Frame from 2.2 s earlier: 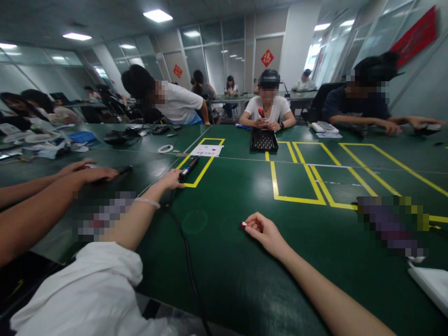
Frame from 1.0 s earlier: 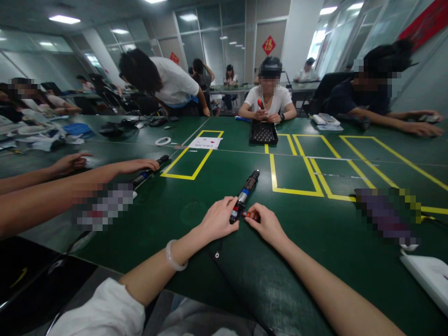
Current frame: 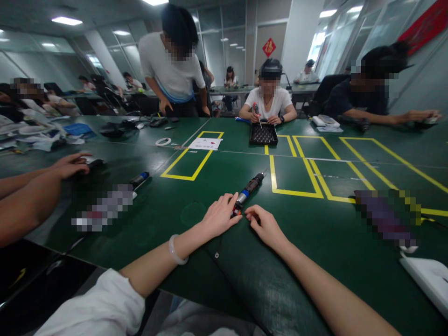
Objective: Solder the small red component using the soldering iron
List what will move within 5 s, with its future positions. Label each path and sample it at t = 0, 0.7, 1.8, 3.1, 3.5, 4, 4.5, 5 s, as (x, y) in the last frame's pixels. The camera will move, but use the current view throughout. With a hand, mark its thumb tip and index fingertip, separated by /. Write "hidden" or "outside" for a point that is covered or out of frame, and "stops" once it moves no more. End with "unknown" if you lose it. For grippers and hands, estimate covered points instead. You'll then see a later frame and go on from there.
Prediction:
black and blue corded soldering iron: (247, 194) (192, 164) (184, 162) (184, 162) (184, 162) (184, 162) (188, 163) (215, 182)
left hand: (240, 216)/(240, 195) (191, 176)/(186, 167) (249, 215)/(254, 205) (245, 215)/(245, 212) (245, 214)/(245, 211) (217, 187)/(218, 180) (188, 180)/(184, 170) (215, 203)/(212, 188)
right hand: (253, 219)/(246, 216) (252, 219)/(245, 219) (244, 221)/(245, 219) stops

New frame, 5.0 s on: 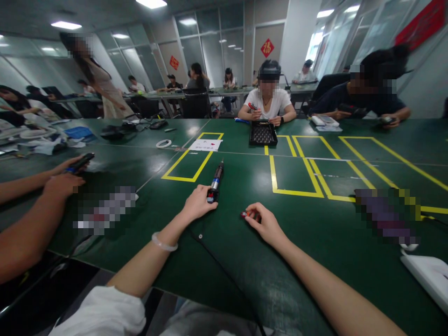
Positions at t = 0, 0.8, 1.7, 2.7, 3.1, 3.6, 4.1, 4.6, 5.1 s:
black and blue corded soldering iron: (216, 183) (245, 199) (246, 195) (188, 163) (190, 162) (186, 164) stops
left hand: (216, 204)/(213, 189) (237, 225)/(240, 203) (238, 218)/(238, 199) (184, 177)/(182, 166) (190, 170)/(187, 168) (250, 218)/(256, 203) (246, 219)/(246, 214) stops
right hand: (247, 218)/(246, 214) (246, 221)/(246, 219) (247, 220)/(243, 218) (245, 227)/(242, 229) (244, 226)/(242, 229) (245, 222)/(246, 215) (245, 222)/(247, 218) (248, 216)/(248, 215) (250, 213)/(250, 218)

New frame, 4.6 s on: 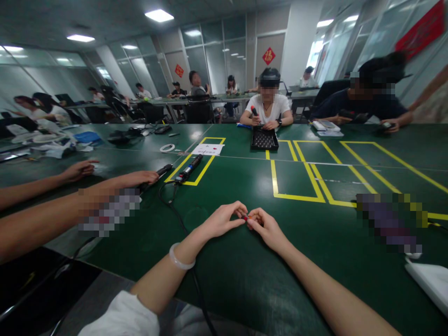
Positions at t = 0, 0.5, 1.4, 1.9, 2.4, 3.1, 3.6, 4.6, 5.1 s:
black and blue corded soldering iron: (188, 169) (188, 169) (190, 167) (190, 169) (219, 185) (248, 202) (247, 198) (188, 167) (188, 170)
left hand: (246, 222)/(248, 215) (247, 222)/(248, 217) (185, 186)/(185, 171) (185, 186)/(187, 175) (216, 207)/(216, 191) (238, 231)/(244, 207) (241, 220)/(240, 198) (187, 179)/(183, 174) (235, 195)/(238, 195)

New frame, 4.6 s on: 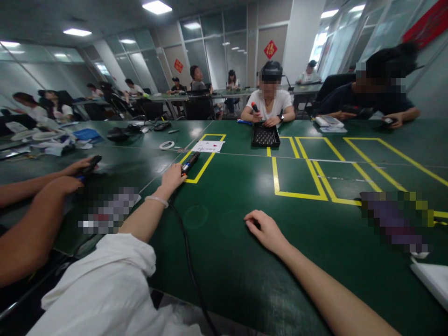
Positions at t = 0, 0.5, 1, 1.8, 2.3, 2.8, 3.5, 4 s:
black and blue corded soldering iron: (188, 164) (187, 167) (187, 167) (187, 167) (189, 165) (190, 169) (239, 198) (247, 203)
left hand: (187, 177)/(182, 171) (235, 193)/(239, 193) (248, 218)/(252, 208) (247, 216)/(247, 214) (189, 180)/(186, 168) (188, 185)/(186, 176) (236, 222)/(237, 201) (241, 229)/(244, 206)

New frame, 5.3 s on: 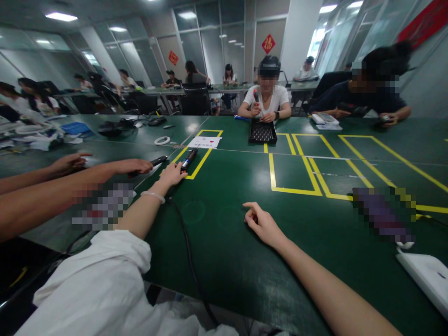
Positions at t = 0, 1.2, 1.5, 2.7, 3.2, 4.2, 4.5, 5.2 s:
left hand: (188, 173)/(181, 166) (245, 216)/(250, 207) (243, 215)/(248, 206) (243, 214)/(245, 213) stops
right hand: (249, 219)/(243, 208) (245, 219)/(243, 215) (246, 218)/(247, 214) (246, 216)/(246, 214) (247, 217)/(244, 216) stops

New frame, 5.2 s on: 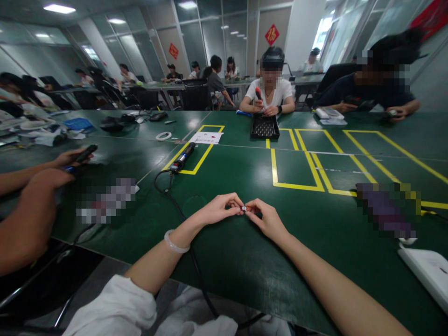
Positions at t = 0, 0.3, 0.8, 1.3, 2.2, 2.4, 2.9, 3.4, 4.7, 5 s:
black and blue corded soldering iron: (183, 157) (183, 157) (185, 156) (188, 158) (240, 191) (243, 193) (246, 191) (236, 179) (184, 157) (184, 157)
left hand: (242, 210)/(244, 209) (242, 210)/(244, 208) (183, 173)/(181, 159) (188, 175)/(184, 164) (236, 220)/(241, 197) (237, 224)/(245, 199) (244, 221)/(247, 195) (233, 199)/(233, 180) (229, 183)/(233, 182) (245, 216)/(253, 201)

